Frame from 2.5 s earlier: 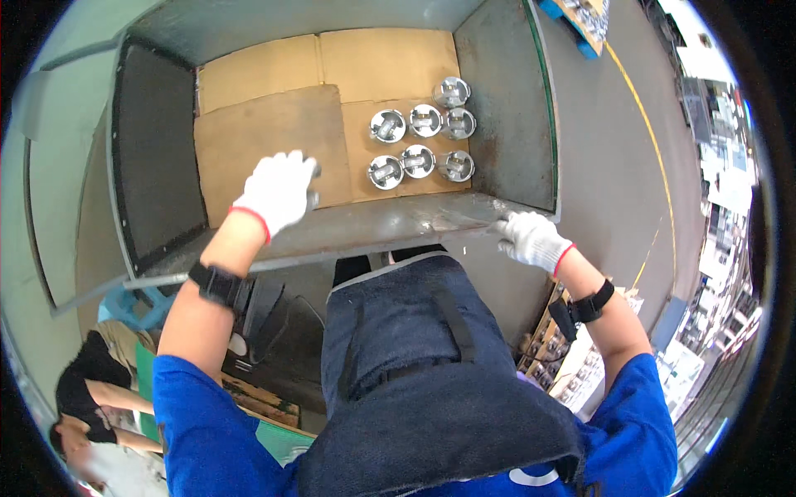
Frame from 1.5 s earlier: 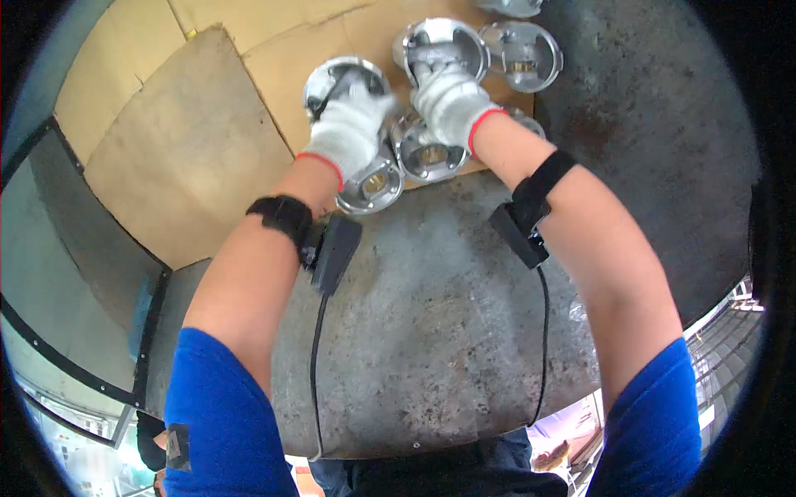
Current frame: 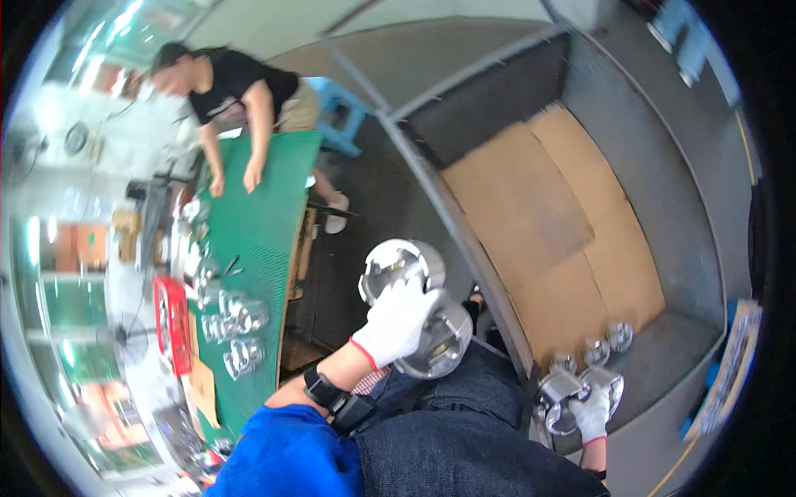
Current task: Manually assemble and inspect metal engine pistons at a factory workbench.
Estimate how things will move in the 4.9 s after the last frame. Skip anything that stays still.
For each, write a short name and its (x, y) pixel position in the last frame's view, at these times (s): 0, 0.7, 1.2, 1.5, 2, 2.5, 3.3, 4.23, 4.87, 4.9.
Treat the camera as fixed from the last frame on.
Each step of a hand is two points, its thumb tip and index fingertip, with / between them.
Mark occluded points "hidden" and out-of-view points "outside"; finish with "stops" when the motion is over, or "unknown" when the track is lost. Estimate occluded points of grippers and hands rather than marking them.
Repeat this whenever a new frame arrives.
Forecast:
pair of metal pistons: (417, 306) (308, 367) (261, 279) (236, 246) (218, 232) stops
pair of metal pistons: (580, 398) (440, 320) (260, 236) (232, 208) (243, 202) (234, 212) stops
bunch of metal pistons: (608, 344) (608, 344) (608, 344) (608, 344) (608, 344) (608, 344) (608, 344) (613, 353) (630, 343) (630, 342)
metal piston: (562, 364) (562, 364) (562, 364) (562, 364) (562, 364) (562, 364) (562, 364) (572, 369) (610, 330) (611, 329)
left hand: (424, 317)/(440, 294) (310, 369)/(309, 356) (262, 278)/(262, 268) (233, 241)/(233, 236) (221, 220)/(221, 221) (269, 323)/(271, 315) (464, 208)/(462, 216) (439, 215)/(421, 220) (442, 223)/(420, 228) (439, 224)/(418, 228)
right hand: (571, 400)/(587, 387) (475, 325)/(473, 298) (291, 239)/(288, 231) (255, 210)/(254, 210) (266, 199)/(262, 202) (334, 212)/(321, 214) (602, 392)/(607, 384) (574, 369)/(586, 358) (608, 334)/(630, 339) (610, 333)/(632, 339)

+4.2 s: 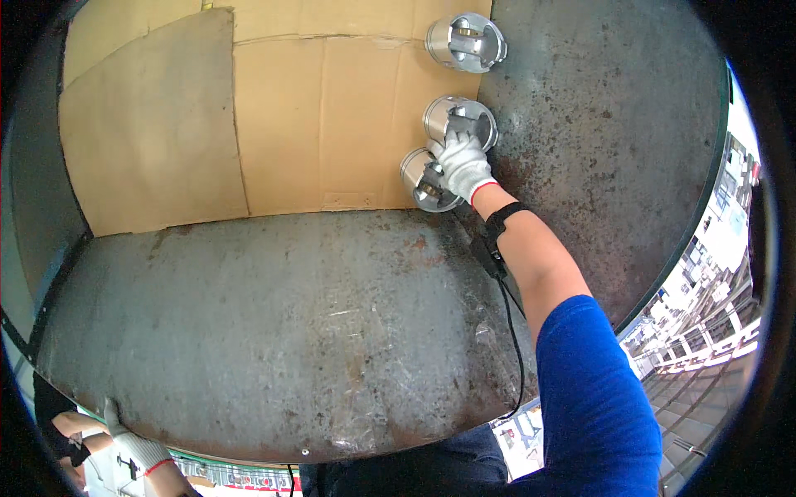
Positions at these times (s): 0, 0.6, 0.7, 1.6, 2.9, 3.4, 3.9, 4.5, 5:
bunch of metal pistons: (463, 99) (474, 63) (473, 63) (328, 142) (171, 443) (164, 435) (166, 437) stops
metal piston: (430, 180) (417, 84) (417, 81) (351, 223) (176, 435) (176, 425) (181, 427) (185, 433) (185, 437)
left hand: (105, 397)/(117, 388) (111, 403)/(124, 394) (112, 404)/(125, 394) (130, 367)/(121, 374) (391, 440)/(405, 429) (278, 444)/(292, 425) (280, 466)/(294, 451) (301, 480)/(313, 470) (265, 457)/(264, 458)
right hand: (435, 172)/(433, 139) (420, 86)/(468, 51) (422, 81)/(470, 47) (346, 216)/(356, 116) (175, 452)/(168, 445) (177, 436)/(172, 440) (178, 435)/(174, 439) (182, 438)/(175, 439) (183, 437)/(171, 433)

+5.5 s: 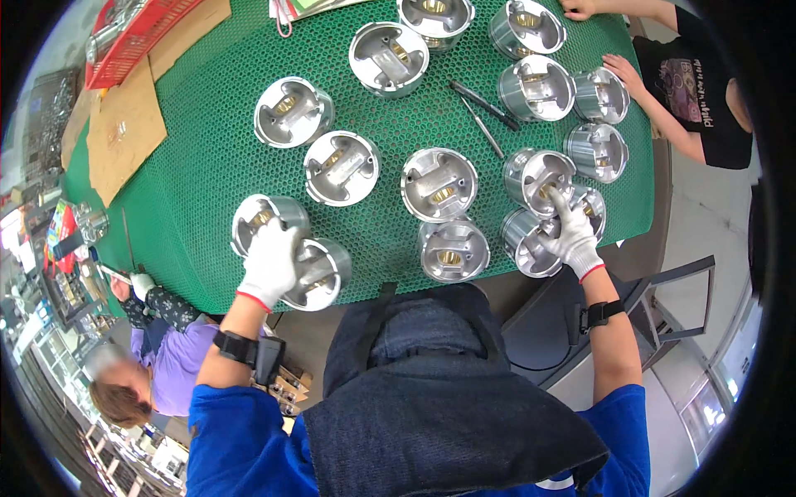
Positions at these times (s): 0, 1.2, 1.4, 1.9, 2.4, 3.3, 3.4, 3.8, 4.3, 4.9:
metal piston: (315, 273) (279, 212) stops
metal piston: (267, 227) (236, 170) stops
pair of metal pistons: (445, 217) (445, 217) (445, 217) (445, 217) (445, 217) (445, 217) (445, 217) (445, 217) (437, 197) (418, 149)
left hand: (310, 265)/(299, 234) (337, 383)/(336, 377) (346, 384)/(344, 377) (357, 357)/(353, 352) unknown
right hand: (537, 236)/(549, 185) (507, 361)/(516, 347) (512, 365)/(519, 351) (511, 360)/(512, 352) (503, 337)/(504, 331) (527, 335)/(522, 333) (512, 304)/(511, 298) (500, 306)/(494, 285) (527, 242)/(521, 213) (533, 277)/(540, 268)

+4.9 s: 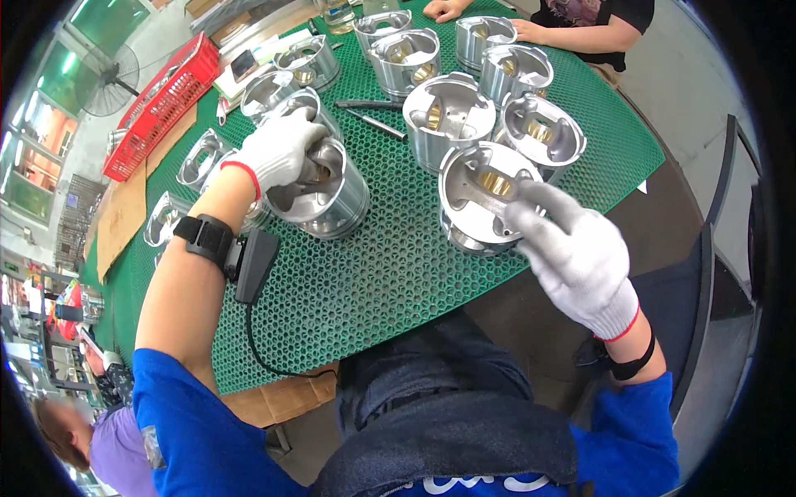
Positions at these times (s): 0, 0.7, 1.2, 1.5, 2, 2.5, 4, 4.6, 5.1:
metal piston: (488, 198) (326, 300) (306, 333) (321, 347) (265, 341) (253, 308) (346, 311) (289, 325) (274, 296)
thin metal deburring tool: (376, 124) (376, 124) (406, 142) (426, 155) (460, 178) (465, 295) (389, 347) (486, 349) (583, 338)
left hand: (312, 178)/(321, 139) (348, 371)/(344, 321) (316, 375)/(307, 357) (322, 378)/(307, 350) (212, 349)/(239, 324) (259, 348)/(240, 320) (340, 277)/(345, 242) (263, 305)/(237, 263) (290, 347)/(220, 307)
right hand: (523, 253)/(511, 214) (379, 323)/(363, 302) (394, 116)/(387, 101) (391, 121)/(394, 110) (446, 186)/(439, 152) (459, 305)/(446, 288) (394, 350)/(381, 338) (500, 385)/(488, 371) (616, 330)/(640, 319)

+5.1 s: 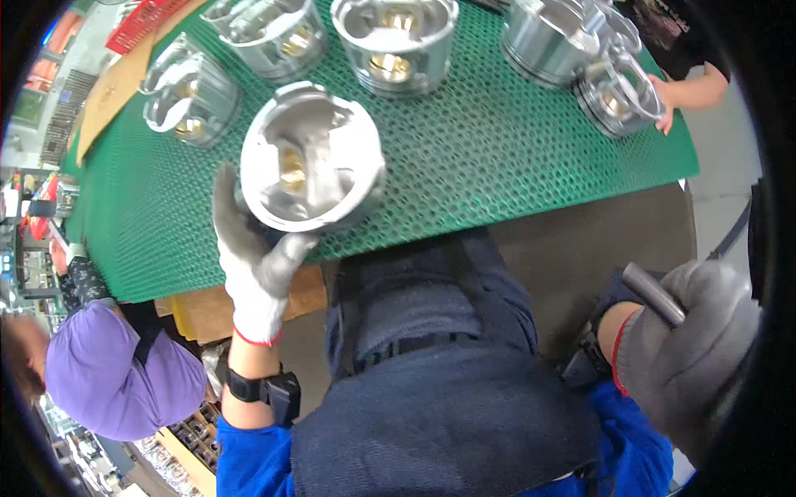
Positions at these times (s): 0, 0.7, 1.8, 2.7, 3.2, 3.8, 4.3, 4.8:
metal piston: (312, 159) (437, 201) (334, 158) (311, 180) (311, 180) (240, 192) (121, 183) (121, 183)
metal piston: (193, 103) (193, 103) (193, 103) (193, 103) (193, 103) (193, 103) (203, 103) (222, 218)
thin metal deburring tool: (655, 296) (484, 188) (510, 260) (539, 169) (487, 157) hidden hidden hidden
left hand: (316, 234)/(225, 170) (425, 199)/(444, 144) (309, 148)/(285, 90) (329, 385)/(350, 300) (262, 284)/(255, 251) (260, 267)/(260, 221) (196, 129)/(197, 81) (246, 242)/(237, 229)
right hand: (686, 295)/(702, 293) (488, 199)/(475, 205) (517, 267)/(506, 267) (555, 169)/(548, 142) (498, 162)/(502, 149) (525, 152)/(518, 131) (534, 153)/(527, 134) (531, 150)/(526, 129)

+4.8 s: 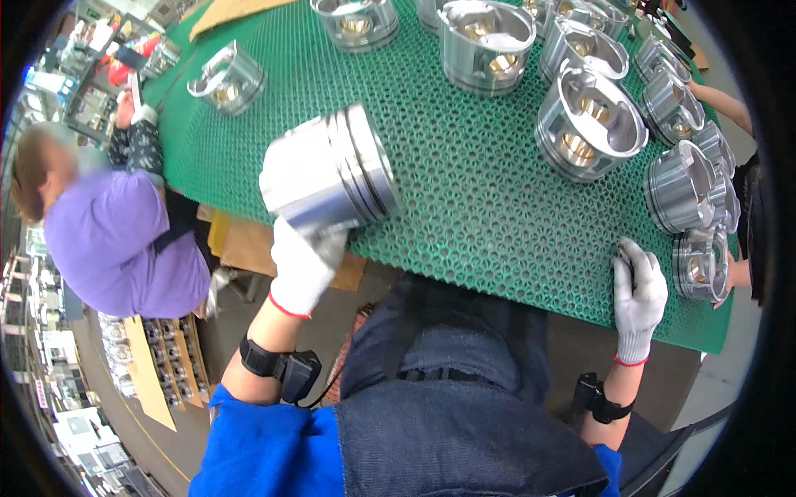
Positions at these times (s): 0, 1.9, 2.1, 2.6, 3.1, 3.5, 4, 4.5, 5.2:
metal piston: (330, 171) (406, 164) (415, 171) (523, 260) (518, 250) (521, 228) (477, 197) (451, 209) (523, 274)
thin metal deburring tool: hidden (586, 242) (588, 247) (584, 315) (566, 273) (555, 285) (593, 328) (584, 314) (568, 289)
left hand: (342, 207)/(339, 190) (371, 207)/(385, 167) (361, 181)/(318, 129) (534, 267)/(581, 224) (542, 234)/(581, 197) (569, 192)/(588, 169) (470, 166)/(479, 103) (381, 214)/(362, 157) (546, 267)/(591, 229)
right hand: (620, 258)/(626, 240) (588, 248)/(599, 239) (588, 256)/(599, 256) (590, 318)/(585, 306) (571, 284)/(563, 280) (559, 291)/(571, 291) (591, 338)/(597, 331) (571, 360)/(542, 363) (571, 302)/(558, 298)

